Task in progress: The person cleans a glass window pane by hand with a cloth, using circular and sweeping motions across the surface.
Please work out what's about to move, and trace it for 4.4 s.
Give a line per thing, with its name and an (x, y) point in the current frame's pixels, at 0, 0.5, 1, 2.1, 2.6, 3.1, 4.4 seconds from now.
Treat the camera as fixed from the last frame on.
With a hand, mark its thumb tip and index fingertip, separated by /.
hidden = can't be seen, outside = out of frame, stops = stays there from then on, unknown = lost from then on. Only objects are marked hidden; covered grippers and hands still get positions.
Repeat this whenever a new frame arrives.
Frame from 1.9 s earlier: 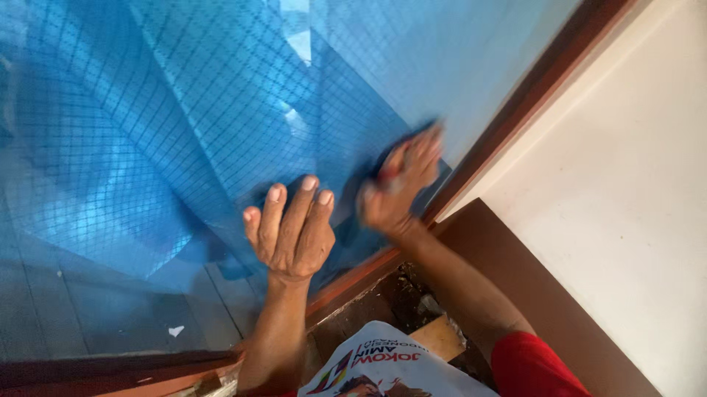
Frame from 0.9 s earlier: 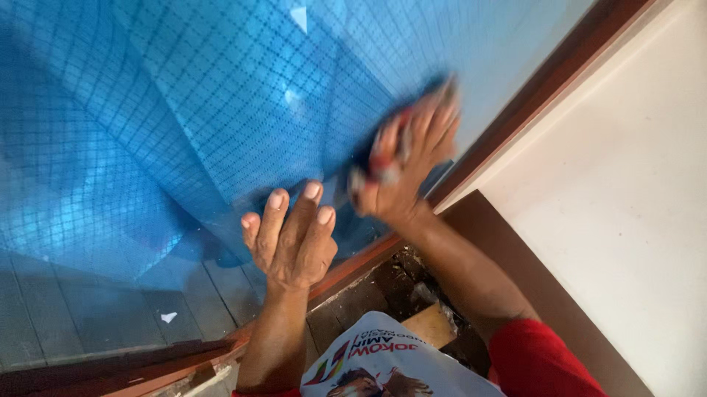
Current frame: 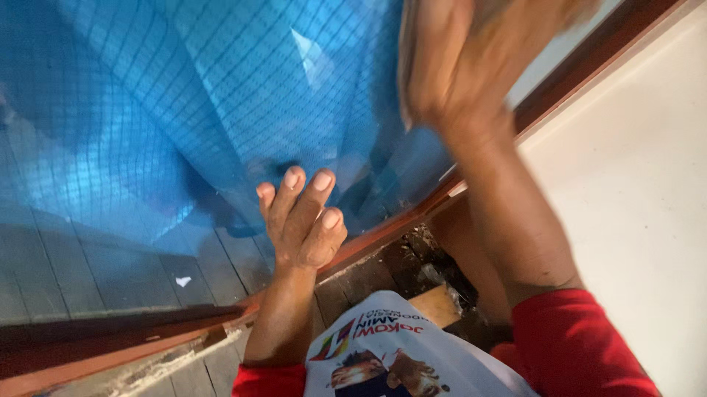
red and grey checked cloth: (442, 28) (384, 190) (411, 103) (449, 118) (453, 128) (450, 124) outside
left hand: (332, 208)/(334, 207) (334, 205)/(331, 208) (330, 204)/(328, 206) (317, 197)/(318, 196) (314, 192)/(317, 186) (324, 192)/(325, 184) (465, 130)/(461, 120)
right hand: (446, 37)/outside (349, 216)/(369, 184) (368, 143)/(416, 67) (414, 131)/(477, 86) (423, 148)/(481, 104) (404, 147)/(481, 91) outside

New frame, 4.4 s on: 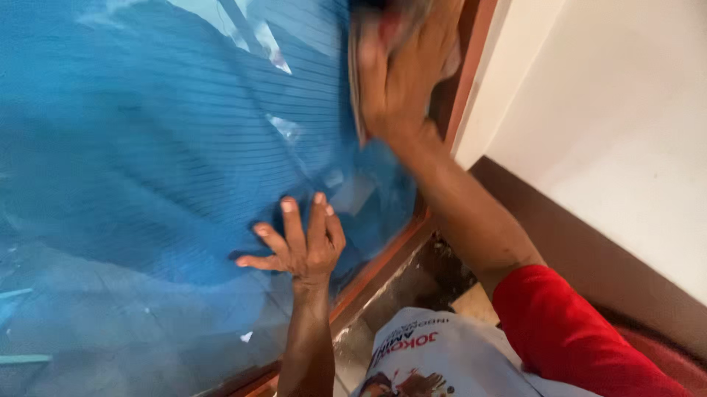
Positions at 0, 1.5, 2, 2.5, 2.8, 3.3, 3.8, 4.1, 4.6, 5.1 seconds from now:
red and grey checked cloth: (395, 35) (411, 197) (415, 204) (414, 169) (402, 141) (407, 129) (401, 123) (393, 89) (372, 6) (420, 147)
left hand: (323, 204)/(317, 196) (315, 217)/(291, 207) (306, 228)/(281, 221) (334, 203)/(316, 191) (338, 204)/(318, 191) (337, 201)/(315, 188) (338, 201)/(320, 189) stops
right hand: (370, 52)/outside (418, 185)/(424, 184) (406, 188)/(403, 192) (408, 165)/(428, 158) (380, 156)/(419, 124) (380, 145)/(414, 106) (368, 149)/(393, 103) (357, 115)/(390, 58) (379, 7)/outside (396, 161)/(402, 149)

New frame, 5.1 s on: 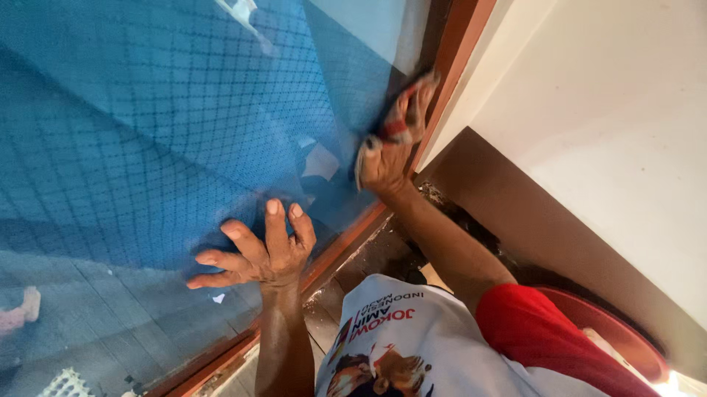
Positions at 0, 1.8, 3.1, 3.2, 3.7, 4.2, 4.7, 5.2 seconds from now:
red and grey checked cloth: (398, 127) (246, 60) (224, 207) (245, 239) (210, 243) (173, 258) (190, 322) (82, 267)
left hand: (291, 208)/(269, 195) (203, 283)/(161, 275) (216, 279)/(177, 279) (213, 282)/(174, 284) (178, 335)/(163, 332) (138, 332)/(96, 345) stops
right hand: (369, 143)/(376, 127) (222, 77)/outside (213, 224)/(242, 162) (233, 255)/(261, 207) (201, 263)/(206, 226) (171, 281)/(177, 228) (179, 318)/(171, 310) (83, 270)/(26, 235)

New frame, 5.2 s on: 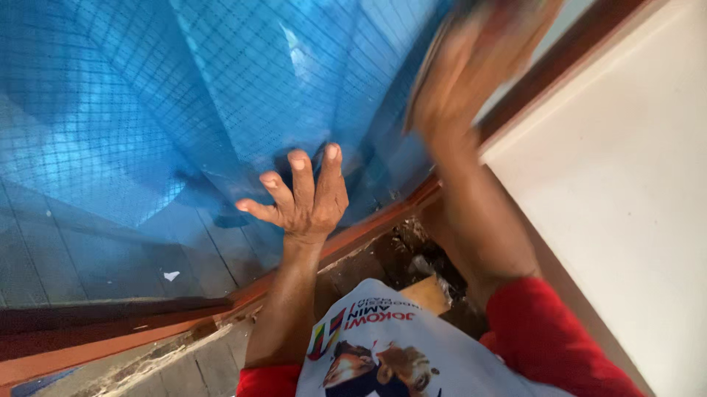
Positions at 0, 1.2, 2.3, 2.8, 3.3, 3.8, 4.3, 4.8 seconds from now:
red and grey checked cloth: (481, 28) (415, 110) (368, 173) (388, 160) (415, 155) (416, 118) outside (465, 69)
left hand: (330, 158)/(329, 141) (305, 194)/(307, 183) (283, 180)/(285, 167) (282, 182)/(284, 169) (281, 198)/(274, 173) (286, 192)/(275, 167) (286, 186)/(279, 163) (288, 188)/(285, 166)
right hand: (441, 44)/outside (379, 130)/(433, 87) (334, 196)/(375, 163) (359, 177)/(409, 141) (394, 158)/(436, 139) (376, 134)/(436, 89) (456, 24)/outside (400, 120)/(467, 42)

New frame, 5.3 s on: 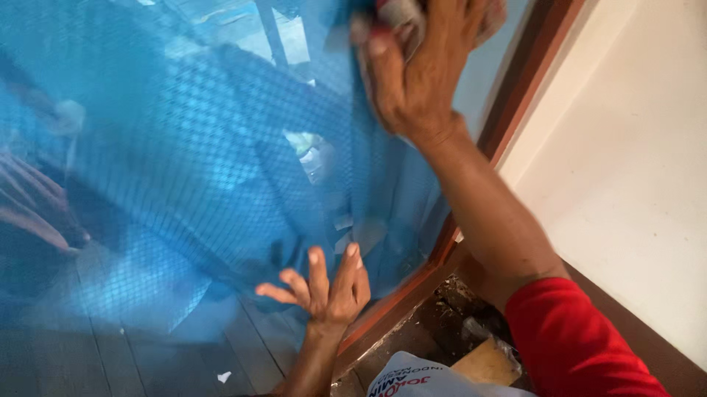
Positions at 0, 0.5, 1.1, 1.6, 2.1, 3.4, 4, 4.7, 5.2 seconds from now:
red and grey checked cloth: (407, 24) (467, 107) outside (571, 20) (534, 90) (539, 81) (495, 163) (495, 132) (494, 122)
left hand: (349, 254)/(349, 244) (433, 180)/(438, 153) (483, 110)/(485, 80) (479, 111)/(466, 85) (475, 113)/(459, 89) (478, 111)/(467, 83) (478, 113)/(465, 84) (478, 114)/(465, 83) (475, 114)/(456, 85)
right hand: (377, 40)/outside (467, 112)/(475, 87) outside (555, 30)/(601, 4) (517, 91)/(555, 79) (529, 87)/(557, 70) (488, 166)/(511, 153) (467, 146)/(499, 123) (464, 132)/(499, 108)

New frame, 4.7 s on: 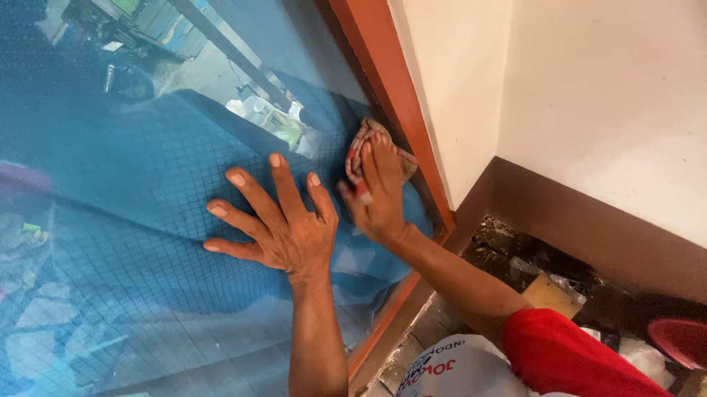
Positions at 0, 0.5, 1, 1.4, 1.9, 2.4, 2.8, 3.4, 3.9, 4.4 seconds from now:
red and grey checked cloth: (373, 158) (369, 143) (378, 173) (392, 189) (329, 135) (283, 208) (263, 243) (290, 198) (349, 228) (401, 224)
left hand: (306, 181)/(270, 155) (308, 178)/(268, 154) (308, 173)/(263, 154) (307, 180)/(263, 158) (309, 207)/(284, 184) (298, 280)/(274, 268) (307, 306)/(295, 293) (350, 294)/(336, 278) (358, 285)/(348, 277) (377, 277)/(371, 271)
right hand: (349, 183)/(368, 150) (339, 169)/(364, 128) (357, 191)/(382, 154) (362, 214)/(376, 184) (310, 177)/(310, 144) (267, 227)/(265, 188) (252, 256)/(240, 227) (283, 225)/(288, 172) (338, 241)/(351, 212) (385, 237)/(386, 232)

